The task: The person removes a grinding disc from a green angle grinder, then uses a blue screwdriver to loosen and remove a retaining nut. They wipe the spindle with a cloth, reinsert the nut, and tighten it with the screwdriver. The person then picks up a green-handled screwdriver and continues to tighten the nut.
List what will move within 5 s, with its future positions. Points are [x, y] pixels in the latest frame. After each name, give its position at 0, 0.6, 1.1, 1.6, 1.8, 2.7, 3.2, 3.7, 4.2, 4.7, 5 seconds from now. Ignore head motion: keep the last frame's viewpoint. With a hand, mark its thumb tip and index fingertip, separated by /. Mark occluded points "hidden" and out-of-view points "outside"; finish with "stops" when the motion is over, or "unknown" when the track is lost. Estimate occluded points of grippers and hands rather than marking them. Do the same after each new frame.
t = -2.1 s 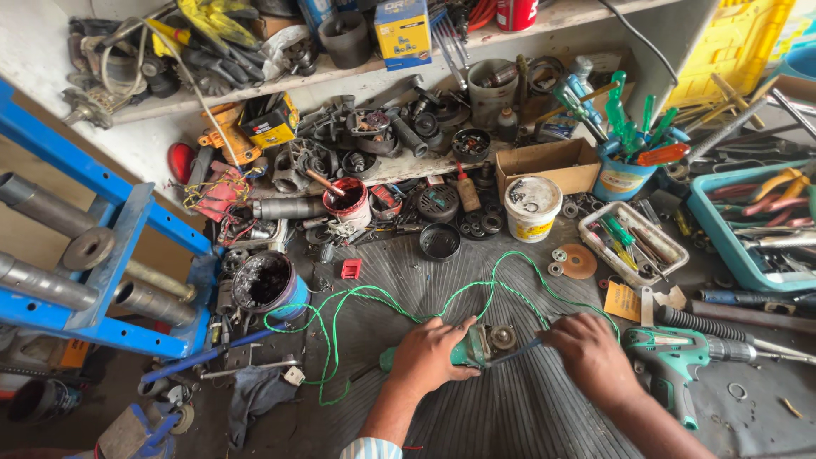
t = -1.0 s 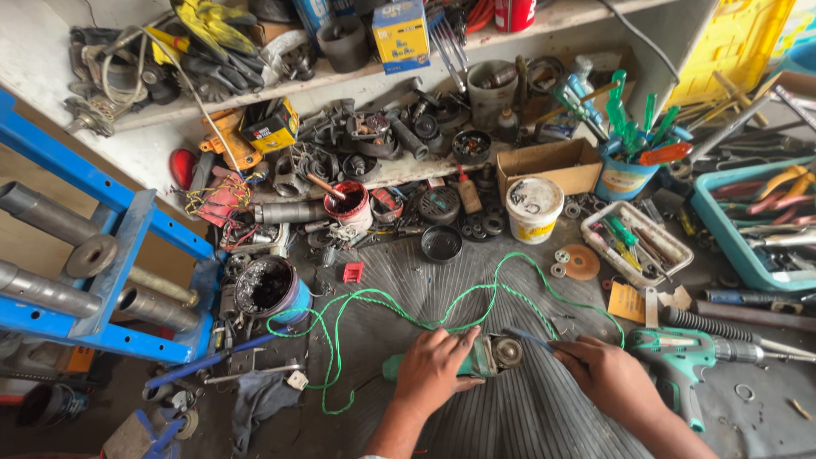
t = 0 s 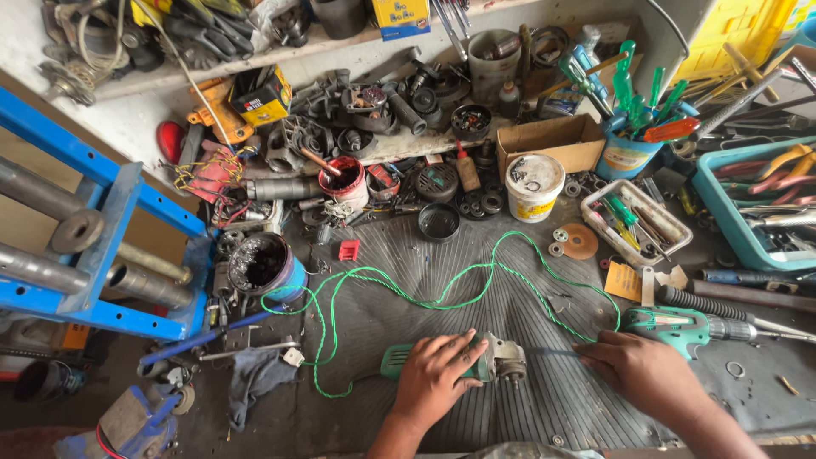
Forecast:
green angle grinder: [456, 361] [449, 351] [451, 354] [446, 350] [452, 351] [461, 350] [464, 344] [463, 335] stops
thin blue blade tool: [564, 353] [542, 348] [552, 326] [558, 325] [538, 345] [547, 342] [544, 326] [544, 339] [535, 328] [533, 329] [549, 364]
left hand: [479, 385]/[486, 338] [474, 373]/[476, 322] [479, 379]/[481, 330] [472, 375]/[475, 327] [476, 375]/[478, 326] [486, 373]/[487, 321] [489, 367]/[487, 313] [487, 354]/[483, 302] stops
right hand: [577, 363]/[571, 346] [567, 353]/[563, 343] [562, 341]/[565, 333] [566, 340]/[566, 329] [560, 347]/[555, 334] [577, 346]/[571, 338] [570, 352]/[566, 337] [561, 380]/[553, 352] [555, 366]/[548, 342] [557, 369]/[548, 346] [569, 400]/[557, 373]

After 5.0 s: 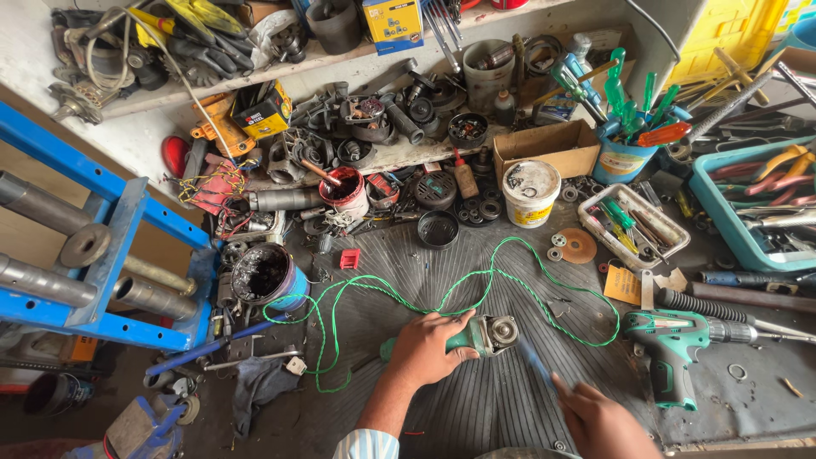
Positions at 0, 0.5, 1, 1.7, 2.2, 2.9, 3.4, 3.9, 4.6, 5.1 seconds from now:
thin blue blade tool: [541, 368] [540, 350] [539, 324] [585, 203] [499, 348] [513, 366] [537, 348] [531, 339] [537, 325] [530, 318]
right hand: [561, 404]/[548, 377] [594, 359]/[561, 343] [555, 305]/[541, 301] [589, 243]/[590, 236] [521, 375]/[512, 344] [523, 392]/[520, 363] [553, 357]/[554, 349] [549, 345]/[554, 344] [578, 315]/[570, 312] [573, 331]/[553, 309]

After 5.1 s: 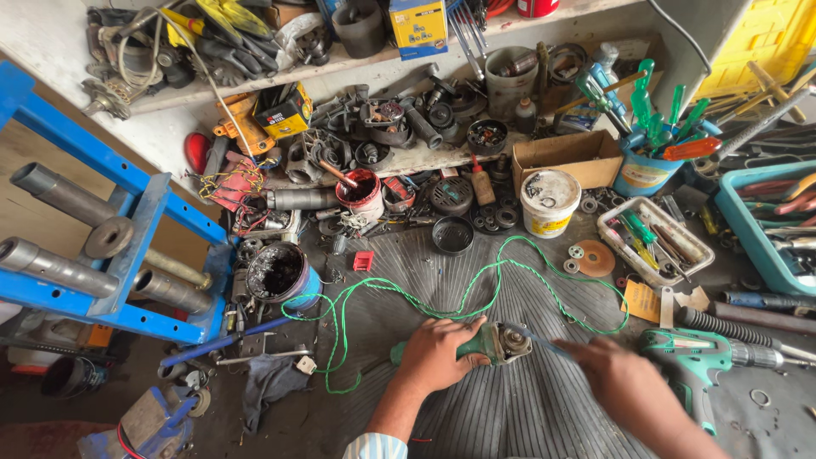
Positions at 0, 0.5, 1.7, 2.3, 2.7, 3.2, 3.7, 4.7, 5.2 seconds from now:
green angle grinder: [465, 347] [463, 353] [465, 371] [459, 365] [455, 359] [463, 348] [460, 352] [469, 370] [469, 370]
thin blue blade tool: [543, 342] [535, 360] [545, 445] [481, 375] [478, 351] [504, 349] [500, 355] [496, 348] [508, 330]
left hand: [488, 363]/[483, 316] [488, 371]/[482, 324] [491, 384]/[483, 337] [504, 394]/[509, 386] [474, 383]/[475, 345] [497, 394]/[493, 347] [500, 407]/[490, 357] [493, 371]/[486, 362] [506, 348]/[498, 355]
right hand: [589, 359]/[568, 334] [569, 408]/[549, 363] [572, 449]/[551, 422] [522, 419]/[521, 391] [512, 356]/[514, 338] [521, 341]/[522, 331] [520, 344]/[520, 334] [532, 372]/[556, 362] [545, 383]/[559, 362]

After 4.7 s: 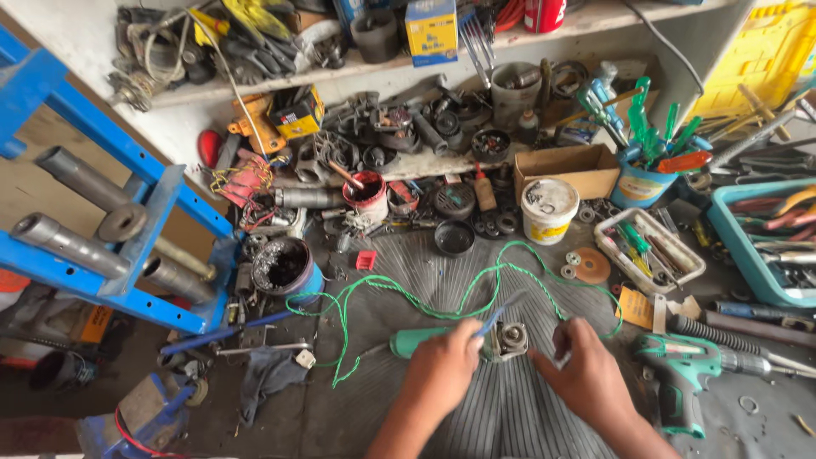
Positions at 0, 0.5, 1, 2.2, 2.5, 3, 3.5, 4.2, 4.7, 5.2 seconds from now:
thin blue blade tool: [490, 321] [503, 306] [495, 346] [501, 330] [496, 339] [515, 347] [541, 347] [552, 350] stops
left hand: [486, 342]/[480, 335] [499, 322]/[492, 331] [489, 392]/[488, 352] [487, 382]/[493, 345] [484, 395]/[491, 354] [499, 364]/[508, 363] [501, 348]/[496, 319] [495, 359]/[494, 305] [491, 357]/[491, 305] [479, 345]/[482, 304]
right hand: [524, 347]/[547, 338] [535, 358]/[550, 339] [517, 362]/[525, 316] [509, 351]/[519, 309] [504, 357]/[513, 315] [527, 358]/[523, 343] [555, 374]/[552, 343] [550, 364]/[570, 321] [512, 343]/[518, 324] [505, 334]/[505, 320]

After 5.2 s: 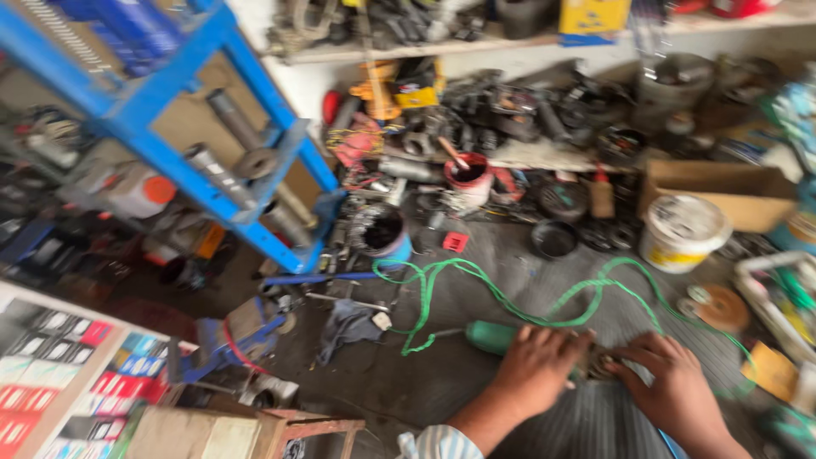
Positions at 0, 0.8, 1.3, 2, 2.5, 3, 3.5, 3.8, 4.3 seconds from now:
green angle grinder: [542, 347] [552, 348] [552, 348] [564, 345] [572, 343] [567, 336] [564, 349] stops
dark grey cloth: [347, 325] [364, 318] [382, 301] [590, 352] [591, 356] [591, 347] [613, 360] [597, 361] [597, 364]
left hand: [572, 374]/[589, 331] [372, 307]/[363, 302] [370, 297]/[365, 280] [625, 387]/[610, 353] [621, 399]/[626, 388] [629, 385]/[623, 353] [637, 381]/[625, 340] [647, 369]/[631, 340] [634, 367]/[624, 344]
right hand: [607, 370]/[610, 355] [688, 406]/[703, 376] [689, 413]/[695, 392] [639, 398]/[649, 369] [631, 405]/[643, 384] [637, 384]/[646, 368] [690, 364]/[693, 347] [801, 316]/[811, 311] [794, 329]/outside

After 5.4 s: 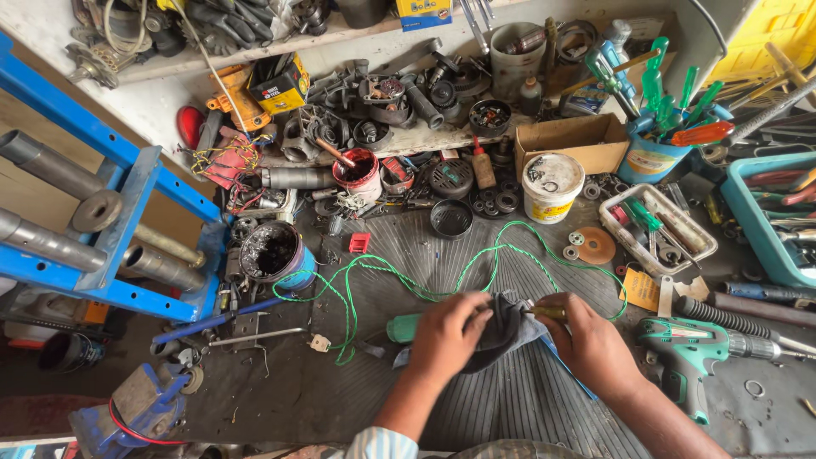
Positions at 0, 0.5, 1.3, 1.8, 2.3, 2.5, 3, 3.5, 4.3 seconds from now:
dark grey cloth: [497, 331] [489, 327] [481, 329] [487, 329] [500, 325] [437, 320] [475, 320] [473, 333] [285, 376]
yellow-green handled screwdriver: [548, 311] [529, 323] [502, 324] [527, 311] [579, 307] [594, 308] [578, 306] [587, 316] [564, 317]
left hand: [495, 322]/[487, 302] [482, 342]/[471, 293] [478, 341]/[468, 299] [480, 344]/[468, 299] [505, 328]/[497, 316] [415, 290]/[407, 290] [507, 345]/[501, 302] [472, 344]/[481, 338] [459, 346]/[454, 318]
right hand: [545, 324]/[552, 308] [528, 329]/[526, 313] [508, 323]/[509, 311] [535, 326]/[539, 307] [581, 316]/[589, 300] [585, 318]/[592, 303] [581, 316]/[586, 302] [588, 329]/[586, 311] [542, 372]/[554, 350]

